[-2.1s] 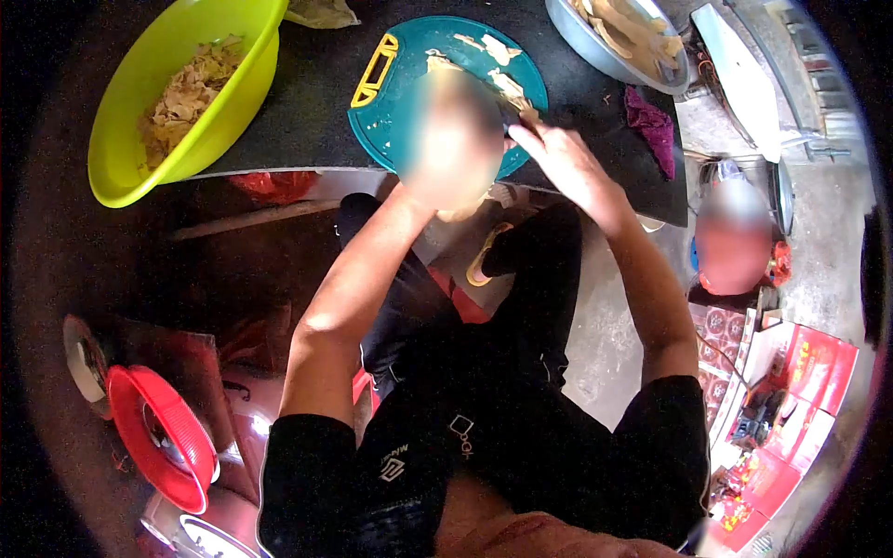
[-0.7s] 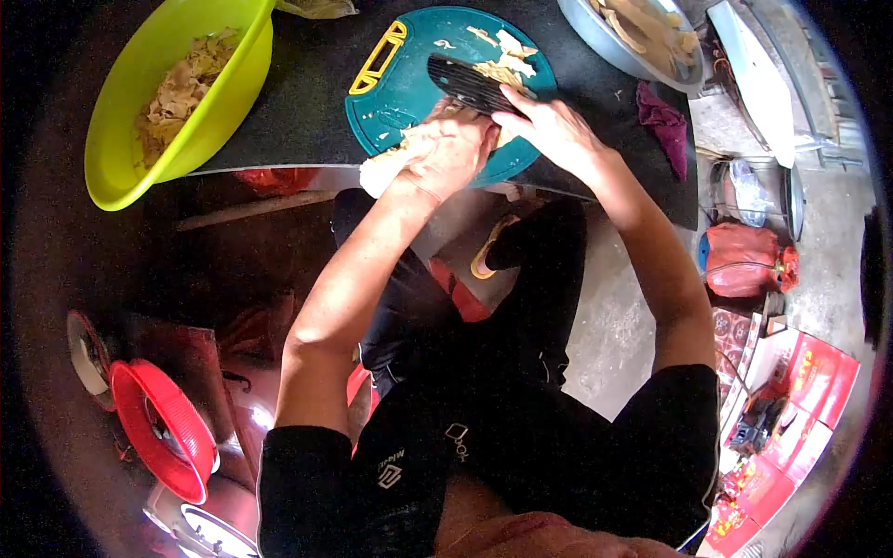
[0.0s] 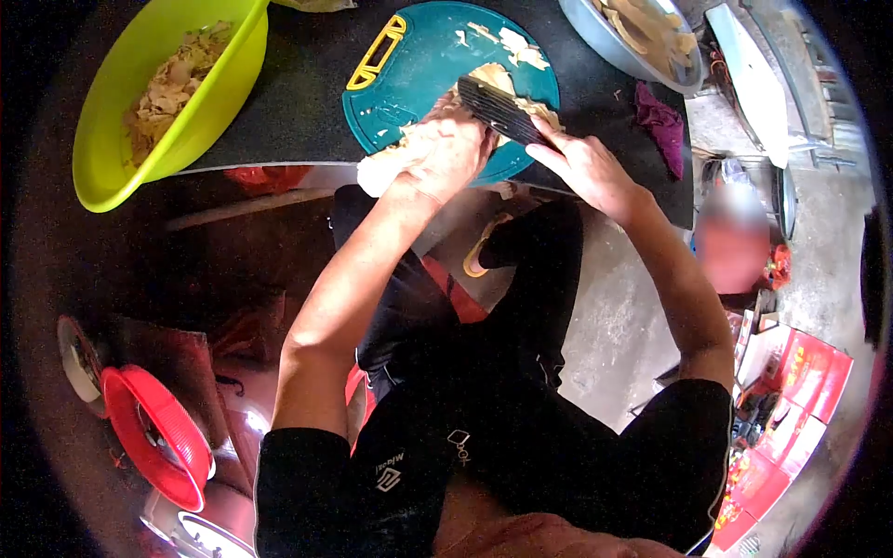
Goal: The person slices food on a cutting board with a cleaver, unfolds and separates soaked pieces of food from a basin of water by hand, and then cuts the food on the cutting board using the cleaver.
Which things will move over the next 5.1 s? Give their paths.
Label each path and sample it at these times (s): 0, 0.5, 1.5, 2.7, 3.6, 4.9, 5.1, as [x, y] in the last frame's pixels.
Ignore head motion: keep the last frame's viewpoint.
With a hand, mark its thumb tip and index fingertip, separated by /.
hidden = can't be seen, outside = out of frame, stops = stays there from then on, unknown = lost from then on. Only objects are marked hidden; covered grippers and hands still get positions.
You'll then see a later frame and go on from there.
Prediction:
dark-bladed cleaver: [500, 112] [467, 44] [480, 95] [444, 82] [449, 77] [456, 45] [457, 51]
left hand: [498, 127]/[491, 110] [492, 128]/[495, 107] [491, 131]/[488, 114] [488, 137]/[482, 128] [487, 151]/[485, 128] [474, 143]/[479, 116] [472, 129]/[467, 104]
right hand: [531, 151]/[535, 118] [502, 81]/[500, 62] [522, 134]/[523, 114] [482, 115]/[488, 85] [483, 109]/[491, 80] [478, 80]/[472, 65] [471, 66]/[484, 80]

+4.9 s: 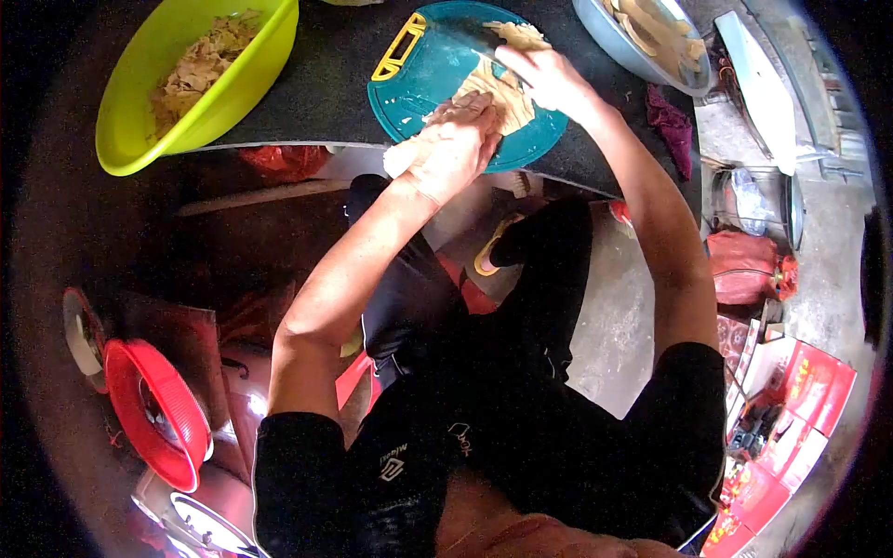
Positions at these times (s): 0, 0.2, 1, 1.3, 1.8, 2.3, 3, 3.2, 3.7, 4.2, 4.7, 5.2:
dark-bladed cleaver: [477, 42] [479, 46] [490, 80] [476, 54] [507, 121] [461, 78] [498, 106] [466, 82] [500, 115] [477, 43] [476, 97] [486, 95]
pale yellow slab of soaked food: [459, 120] [455, 116] [444, 118] [449, 117] [479, 130] [470, 139] [477, 137] [475, 143] [476, 140] [474, 137] [469, 146] [469, 142]
left hand: [493, 133]/[498, 107] [490, 120]/[487, 96] [479, 135]/[485, 103] [481, 137]/[486, 104] [493, 126]/[486, 114] [493, 122]/[490, 117] [488, 126]/[493, 116] [493, 124]/[497, 115] [490, 127]/[485, 116] [492, 120]/[491, 107] [490, 132]/[477, 126] [503, 138]/[485, 117]
right hand: [497, 74]/[492, 62] [491, 60]/[503, 75] [533, 117]/[523, 99] [510, 85]/[509, 83] [541, 146]/[542, 125] [489, 111]/[500, 86] [533, 149]/[525, 124] [497, 113]/[504, 86] [534, 163]/[525, 136] [499, 78]/[493, 53] [509, 139]/[509, 111] [521, 122]/[525, 123]

